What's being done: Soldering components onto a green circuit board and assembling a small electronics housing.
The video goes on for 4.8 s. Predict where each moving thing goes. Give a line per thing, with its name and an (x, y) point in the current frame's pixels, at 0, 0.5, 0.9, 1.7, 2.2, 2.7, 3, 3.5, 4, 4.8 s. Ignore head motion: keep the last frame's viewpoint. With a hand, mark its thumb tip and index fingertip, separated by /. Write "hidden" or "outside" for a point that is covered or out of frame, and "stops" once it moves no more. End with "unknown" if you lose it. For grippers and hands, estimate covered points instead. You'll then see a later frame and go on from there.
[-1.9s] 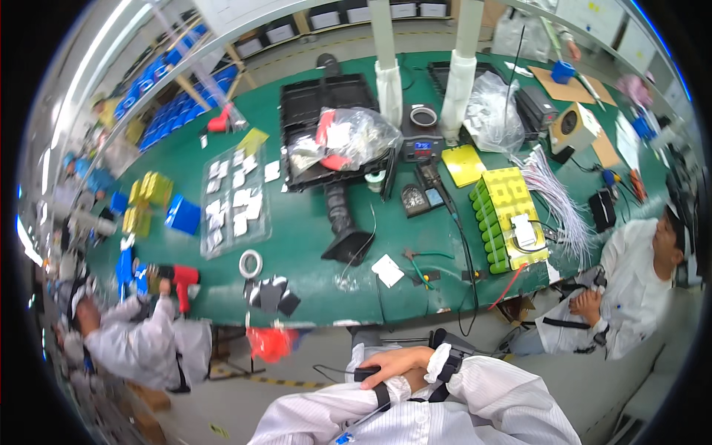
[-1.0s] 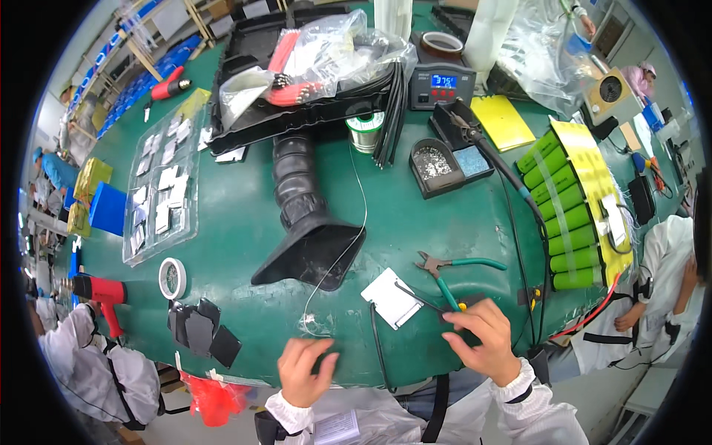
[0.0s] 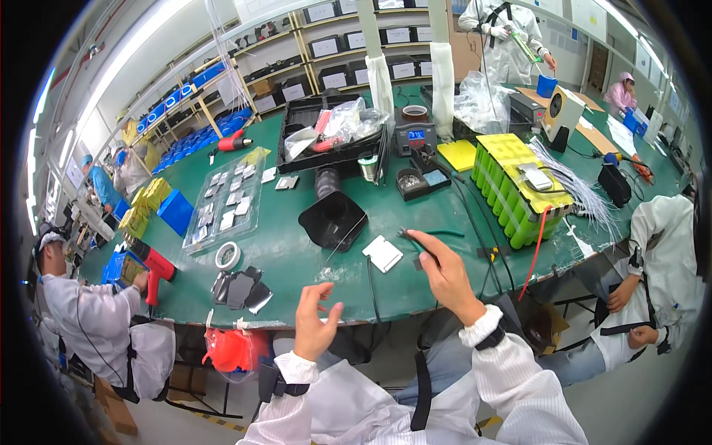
green circuit board with silver plate: (383, 254) (388, 260) (378, 298) (358, 331) (372, 333) (389, 336) (381, 337) (372, 330) (373, 340) (382, 347)
short black wire: (415, 244) (424, 260) (399, 286) (378, 324) (376, 343) (412, 358) (411, 337) (403, 327) (400, 338) (407, 342)
left hand: (339, 306)/(331, 285) (393, 278)/(371, 244) (382, 321)/(363, 276) (383, 341)/(344, 318) (381, 346)/(351, 337) (388, 361)/(385, 353) (390, 349)/(382, 333) (376, 344)/(374, 314) (374, 347)/(385, 320) (384, 355)/(390, 327)
right hand: (422, 254)/(416, 234) (420, 261)/(419, 255) (400, 282)/(401, 276) (380, 322)/(384, 311) (381, 340)/(382, 329) (402, 353)/(406, 343) (398, 338)/(402, 322) (396, 330)/(394, 314) (399, 334)/(397, 332) (402, 331)/(411, 336)

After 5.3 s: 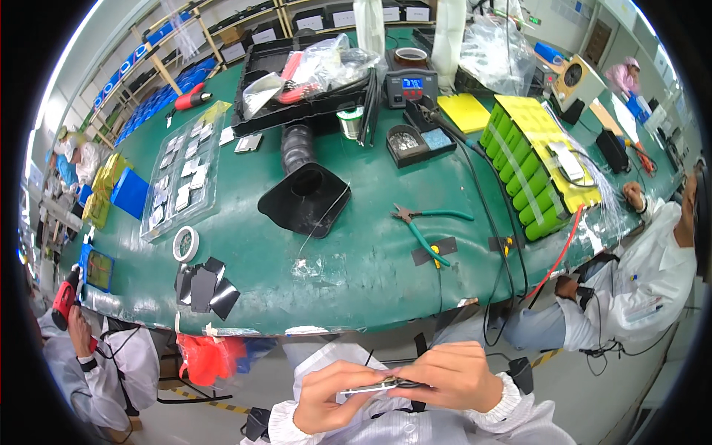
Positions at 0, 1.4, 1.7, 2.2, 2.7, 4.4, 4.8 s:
green circuit board with silver plate: (375, 386) (378, 384) (359, 330) (350, 272) (356, 270) (360, 265) (362, 266)
short black wire: (409, 384) (405, 393) (396, 341) (374, 268) (379, 268) (385, 265) (390, 266)
left hand: (375, 392)/(384, 374) (363, 395)/(372, 397) (358, 358)/(373, 351) (346, 309)/(367, 287) (359, 307)/(366, 291) (364, 301)/(373, 282) (360, 300)/(371, 282)
right hand: (394, 390)/(400, 369) (401, 397)/(392, 383) (394, 338)/(388, 328) (384, 272)/(380, 268) (399, 286)/(393, 280) (385, 284)/(386, 278) (386, 285)/(383, 279)

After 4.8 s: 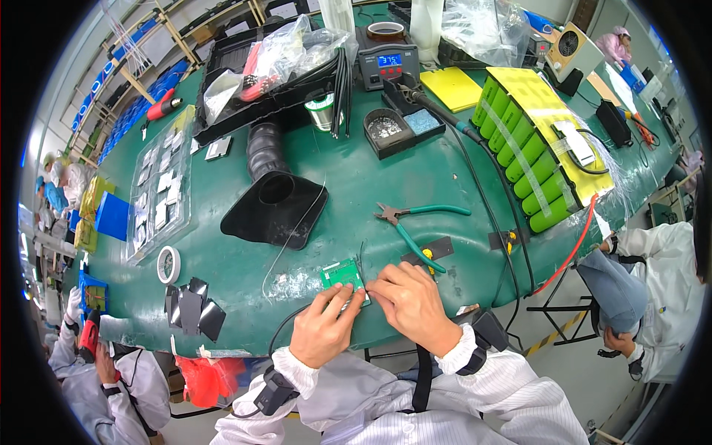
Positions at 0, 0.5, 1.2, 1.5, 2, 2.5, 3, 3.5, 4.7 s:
short black wire: (373, 291) (372, 292) (361, 260) stops
soldering iron: (443, 113) (443, 113) (443, 113) (443, 113) (457, 136) (395, 265) (369, 248) (388, 252) (421, 294)
solder wire strand: (294, 231) (294, 231) (287, 238) (292, 231) (297, 231) (299, 230) (309, 220) (304, 234) (315, 222)
left hand: (350, 311)/(360, 292) (350, 313)/(360, 289) (256, 302)/(266, 290) (262, 294)/(271, 286) (266, 297)/(272, 286) (268, 297)/(271, 289) (322, 282)/(323, 274) (319, 297)/(316, 291) (342, 284)/(338, 280)
right hand: (377, 294)/(373, 289) (386, 289)/(378, 279) (474, 199)/(485, 175) (457, 121)/(456, 111) (464, 131)/(462, 115) (374, 310)/(385, 273) (350, 288)/(356, 248) (361, 295)/(377, 264) (404, 297)/(414, 286)

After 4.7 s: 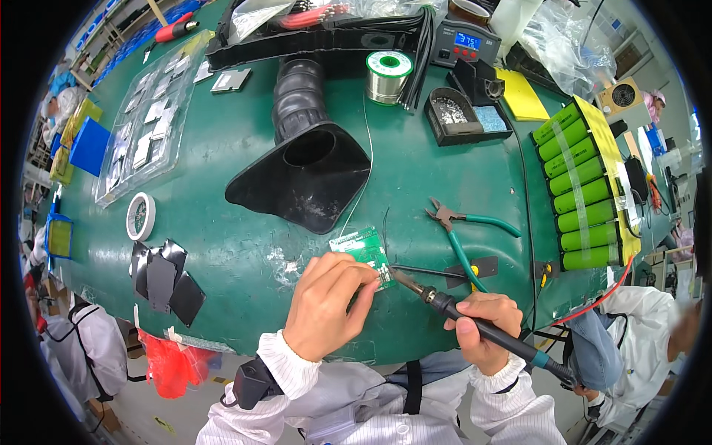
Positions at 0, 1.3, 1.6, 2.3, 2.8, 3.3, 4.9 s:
soldering iron: (473, 320) (466, 338) (466, 337) (471, 333) (471, 332) (470, 336) (465, 339)
left hand: (370, 285)/(369, 282) (377, 279)/(373, 275) (366, 278)/(353, 273) (362, 288)/(363, 284) (366, 286)/(363, 281) (368, 286)/(366, 283) (369, 285)/(371, 280)
right hand: (453, 321)/(464, 308) (442, 330)/(451, 321) (443, 330)/(451, 321) (447, 327)/(458, 318) (449, 326)/(459, 317) (450, 325)/(460, 318) (442, 330)/(450, 320)

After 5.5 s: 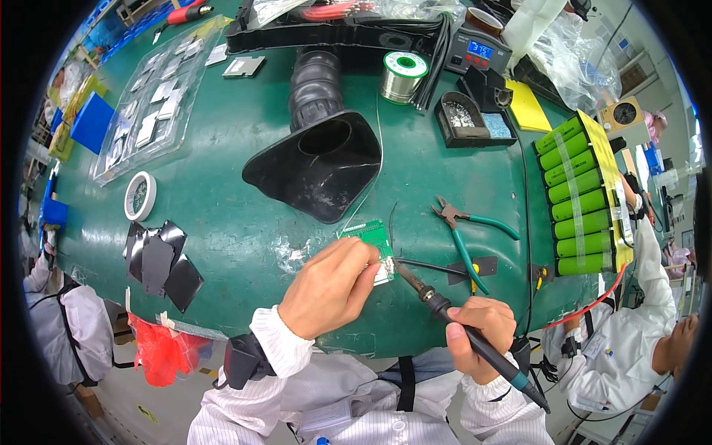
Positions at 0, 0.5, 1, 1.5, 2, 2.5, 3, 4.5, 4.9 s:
soldering iron: (467, 332) (469, 331) (470, 332) (471, 330) (470, 329) (470, 330) (468, 332) (528, 219) (534, 254)
solder wire strand: (364, 202) (365, 205) (364, 204) (364, 204) (365, 204) (364, 205) (366, 204) (367, 196) (372, 191)
left hand: (378, 267)/(369, 264) (370, 266)/(368, 263) (372, 268)/(373, 267) (371, 270)/(372, 269) (371, 277)/(374, 270) (373, 279)/(377, 270) (375, 278)/(379, 270) (369, 272)/(354, 272) (376, 267)/(364, 268)
right hand: (448, 326)/(459, 317) (446, 323)/(456, 315) (445, 323)/(457, 315) (448, 322)/(458, 313) (445, 322)/(457, 313) (443, 323)/(455, 314) (442, 324)/(453, 314) (518, 205)/(527, 192) (520, 243)/(527, 233)

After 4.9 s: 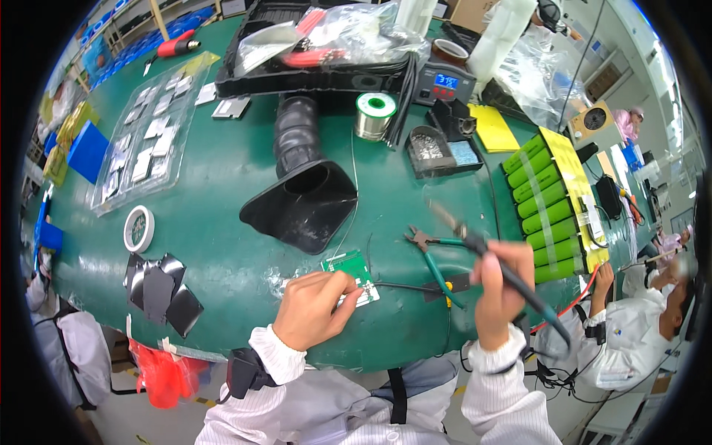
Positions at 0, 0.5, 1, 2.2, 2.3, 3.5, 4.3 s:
soldering iron: (497, 267) (451, 337) (445, 338) (442, 343) (442, 343) (443, 342) (459, 329)
right hand: (483, 259)/(490, 249) (424, 332)/(433, 322) (421, 336)/(436, 324) (418, 339)/(428, 327) (418, 339)/(428, 327) (419, 338)/(429, 326) (445, 332)/(457, 318)

